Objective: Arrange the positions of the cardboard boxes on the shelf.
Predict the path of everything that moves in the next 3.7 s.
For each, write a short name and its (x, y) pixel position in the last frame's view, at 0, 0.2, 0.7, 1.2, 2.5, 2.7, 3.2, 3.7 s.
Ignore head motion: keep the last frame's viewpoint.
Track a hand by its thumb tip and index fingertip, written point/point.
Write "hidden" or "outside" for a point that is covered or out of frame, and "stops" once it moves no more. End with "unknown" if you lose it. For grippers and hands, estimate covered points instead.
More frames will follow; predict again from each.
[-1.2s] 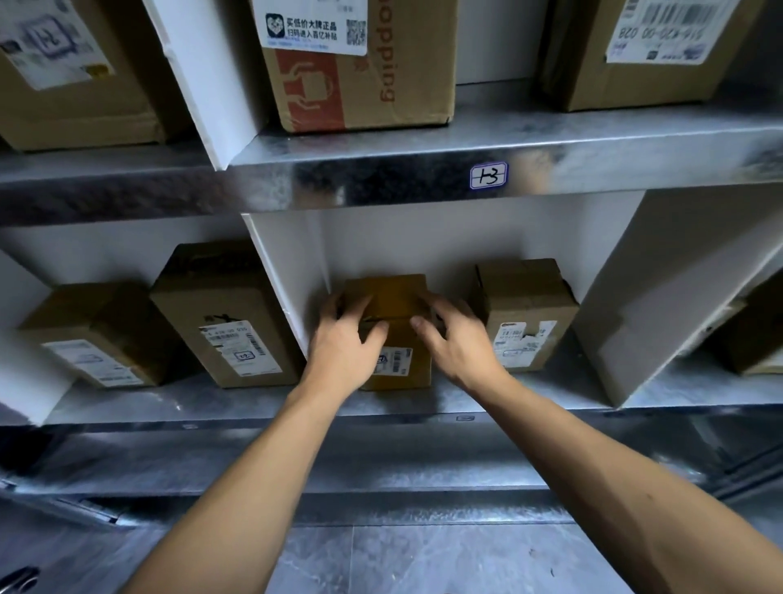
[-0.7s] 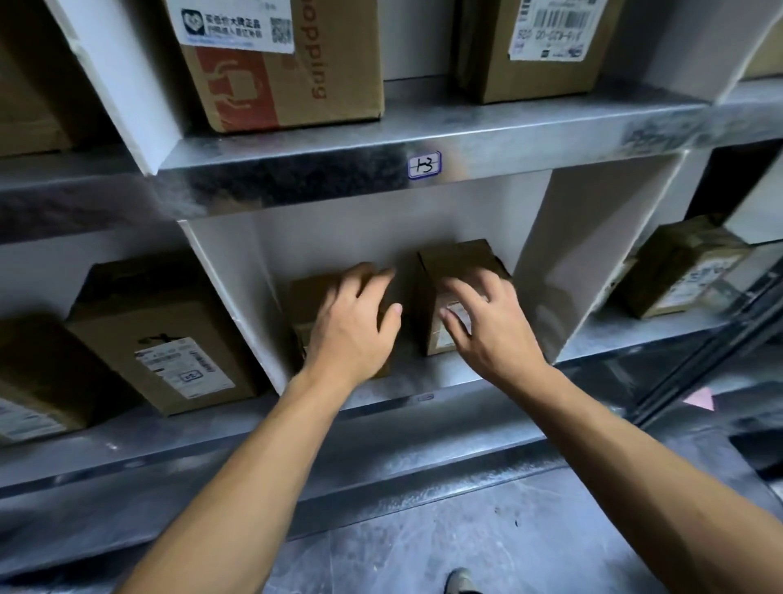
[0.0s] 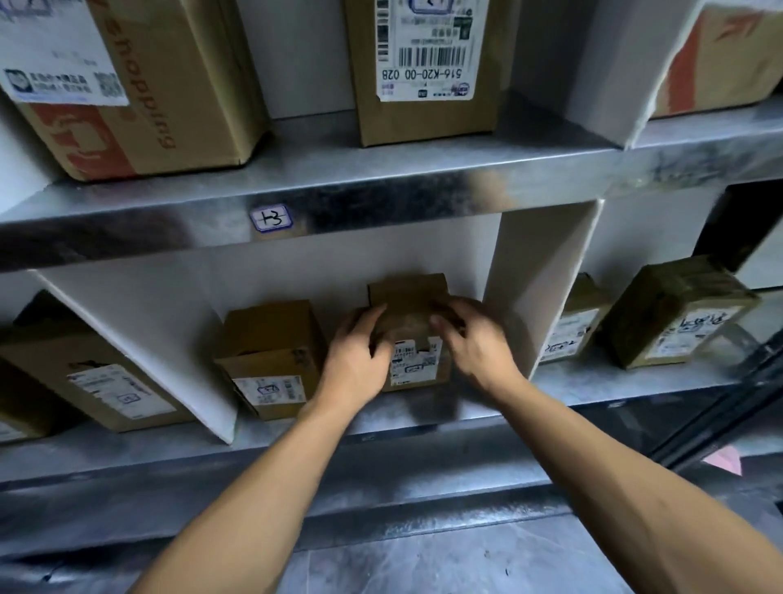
small brown box with torn label: (411, 331) (422, 335) stops
small brown box with scribbled label: (575, 318) (575, 318) (575, 318) (575, 318) (570, 320) (567, 323) (614, 316) (614, 316)
dark taped cardboard box: (677, 312) (677, 312) (677, 312) (677, 312) (677, 312) (677, 312) (677, 312) (655, 312)
left hand: (389, 335)/(381, 302) (401, 337)/(392, 307) (405, 339)/(391, 305) (499, 436)/(491, 387) (560, 328)/(544, 297) (559, 332)/(541, 302) (641, 302)/(612, 280) (701, 307)/(681, 278)
right hand: (435, 318)/(434, 301) (446, 323)/(445, 307) (449, 339)/(450, 307) (562, 441)/(559, 401) (591, 313)/(577, 296) (586, 320)/(572, 300) (697, 286)/(672, 269) (731, 299)/(719, 280)

